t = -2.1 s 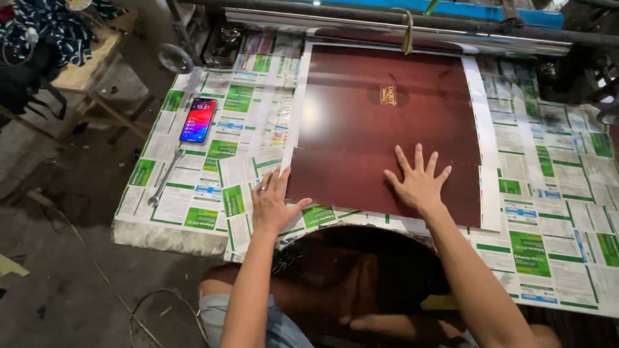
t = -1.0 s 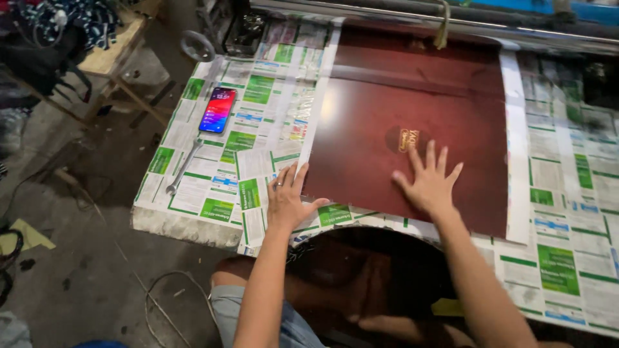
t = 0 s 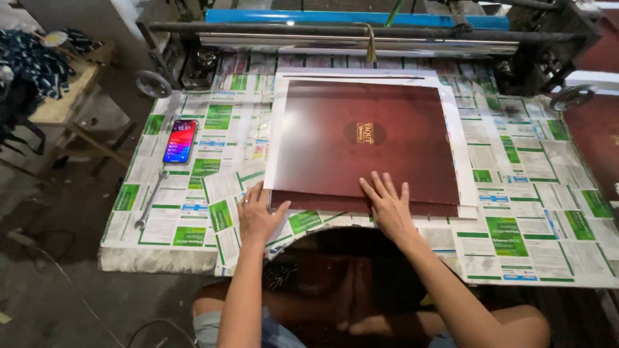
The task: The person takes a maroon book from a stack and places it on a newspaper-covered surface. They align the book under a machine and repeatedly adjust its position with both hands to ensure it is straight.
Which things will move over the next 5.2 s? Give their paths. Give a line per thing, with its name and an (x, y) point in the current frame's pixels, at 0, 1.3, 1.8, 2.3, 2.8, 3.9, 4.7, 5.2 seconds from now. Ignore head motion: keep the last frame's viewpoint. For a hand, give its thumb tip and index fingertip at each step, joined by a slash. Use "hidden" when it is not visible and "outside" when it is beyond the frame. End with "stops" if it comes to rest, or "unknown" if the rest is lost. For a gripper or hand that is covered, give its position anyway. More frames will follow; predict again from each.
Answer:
maroon printed sheet with gold logo: (365, 133) (360, 91) (355, 76) (360, 66) hidden hidden hidden hidden
maroon printed sheet with gold logo: (358, 205) (358, 205) (358, 205) (363, 142) (362, 129) (354, 82) (356, 66) hidden
maroon printed sheet with gold logo: hidden hidden hidden hidden (358, 202) (358, 202) (361, 144) (360, 129)
left hand: (287, 204)/(267, 183) (288, 205)/(260, 178) (293, 210)/(260, 177) (283, 200)/(245, 172) (287, 204)/(266, 183) (286, 204)/(267, 180) (281, 198)/(252, 172) (284, 203)/(264, 183)
right hand: (373, 203)/(364, 179) (358, 161)/(371, 132) (355, 167)/(368, 136) (373, 207)/(366, 178) (367, 199)/(369, 172) (351, 148)/(364, 122) (364, 208)/(358, 180) (362, 200)/(366, 176)

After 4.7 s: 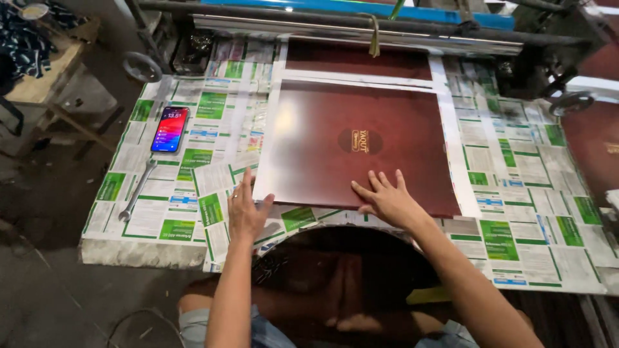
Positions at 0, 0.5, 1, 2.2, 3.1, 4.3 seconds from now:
maroon printed sheet with gold logo: (360, 142) (360, 127) (359, 111) (357, 67) hidden hidden
maroon printed sheet with gold logo: hidden (353, 198) (353, 198) (353, 198) (363, 125) (357, 76)
left hand: (275, 196)/(245, 168) (278, 201)/(258, 179) (279, 201)/(253, 177) stops
right hand: (360, 208)/(355, 179) (359, 200)/(364, 176) (351, 191)/(365, 160) (344, 192)/(357, 155) (366, 189)/(367, 170) (346, 148)/(360, 120)

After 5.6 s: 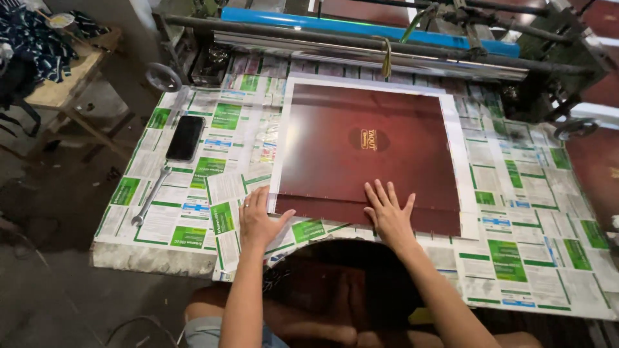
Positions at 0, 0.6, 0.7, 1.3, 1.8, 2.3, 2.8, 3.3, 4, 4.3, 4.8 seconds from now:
maroon printed sheet with gold logo: (368, 140) (371, 116) (370, 110) (368, 90) (369, 79) hidden hidden hidden hidden hidden hidden
maroon printed sheet with gold logo: (360, 214) (360, 214) (360, 214) (360, 214) (372, 154) (380, 141) (375, 138) (375, 108) (372, 88) (372, 84) hidden
maroon printed sheet with gold logo: hidden hidden hidden hidden hidden (369, 197) (369, 197) (369, 197) (369, 197) (371, 155) (376, 150)
right hand: (370, 209)/(368, 185) (355, 190)/(368, 162) (354, 182)/(368, 155) (351, 166)/(367, 139) (365, 232)/(361, 189) (381, 196)/(378, 178) (360, 222)/(375, 194) (361, 182)/(376, 156) (356, 179)/(371, 151) (361, 227)/(372, 187) (393, 198)/(383, 179)

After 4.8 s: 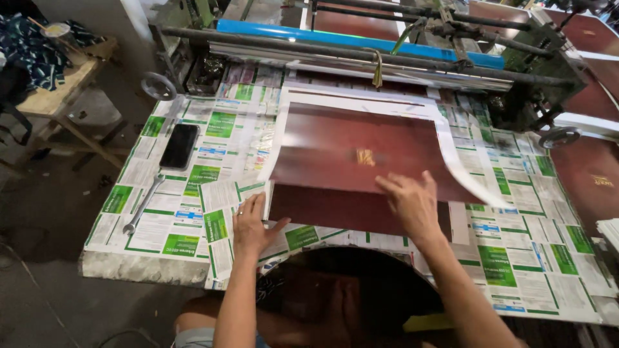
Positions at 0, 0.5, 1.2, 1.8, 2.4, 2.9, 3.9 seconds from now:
maroon printed sheet with gold logo: (366, 156) (361, 146) (361, 112) (360, 97) (358, 88) hidden hidden
maroon printed sheet with gold logo: (356, 211) (356, 211) (356, 211) (356, 211) (359, 166) (359, 149) (363, 111)
right hand: (385, 203)/(375, 185) (353, 230)/(366, 200) (353, 184)/(365, 157) (349, 189)/(363, 160) (372, 236)/(362, 197) (360, 219)/(365, 195) (355, 181)/(368, 157)

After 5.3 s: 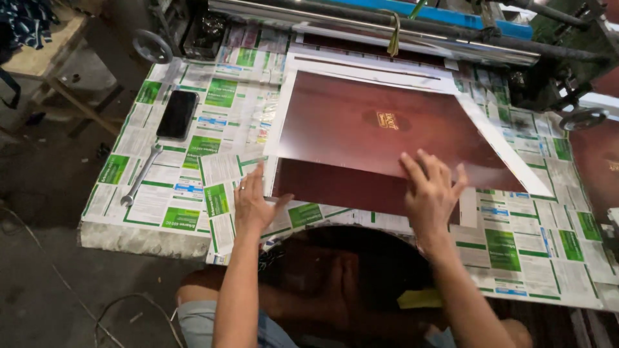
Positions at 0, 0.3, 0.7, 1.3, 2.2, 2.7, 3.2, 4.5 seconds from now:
maroon printed sheet with gold logo: (387, 122) (373, 128) (373, 115) (373, 81) (375, 59) hidden hidden hidden
maroon printed sheet with gold logo: (364, 191) (364, 191) (364, 191) (364, 191) (373, 142) (372, 155) (375, 146) (372, 121)
left hand: (292, 196)/(257, 161) (291, 199)/(264, 167) (293, 199)/(265, 165) (291, 198)/(269, 167) (296, 201)/(263, 165) (295, 200)/(264, 166) (264, 182)/(246, 158) (292, 197)/(269, 174)
right hand: (401, 177)/(395, 159) (367, 200)/(378, 173) (360, 197)/(376, 168) (362, 153)/(377, 127) (368, 220)/(369, 176) (377, 227)/(371, 179) (388, 207)/(379, 184) (384, 189)/(379, 167)

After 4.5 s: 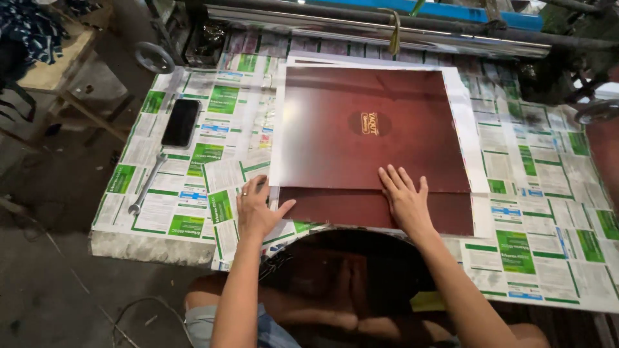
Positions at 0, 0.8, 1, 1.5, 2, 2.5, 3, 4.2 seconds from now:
maroon printed sheet with gold logo: (369, 125) (373, 88) (373, 80) (379, 63) (379, 63) hidden hidden hidden
maroon printed sheet with gold logo: (369, 209) (369, 209) (369, 209) (369, 209) (389, 156) (388, 125) (371, 104) (371, 66)
left hand: (293, 203)/(270, 179) (291, 202)/(272, 172) (292, 202)/(272, 172) (301, 218)/(273, 173) (302, 218)/(273, 173) (296, 208)/(269, 176) (295, 205)/(269, 175) (297, 223)/(266, 172)
right hand: (388, 192)/(381, 170) (364, 169)/(377, 140) (363, 158)/(376, 130) (358, 176)/(374, 145) (380, 230)/(378, 194) (384, 194)/(388, 172) (370, 189)/(384, 159) (366, 146)/(384, 119)

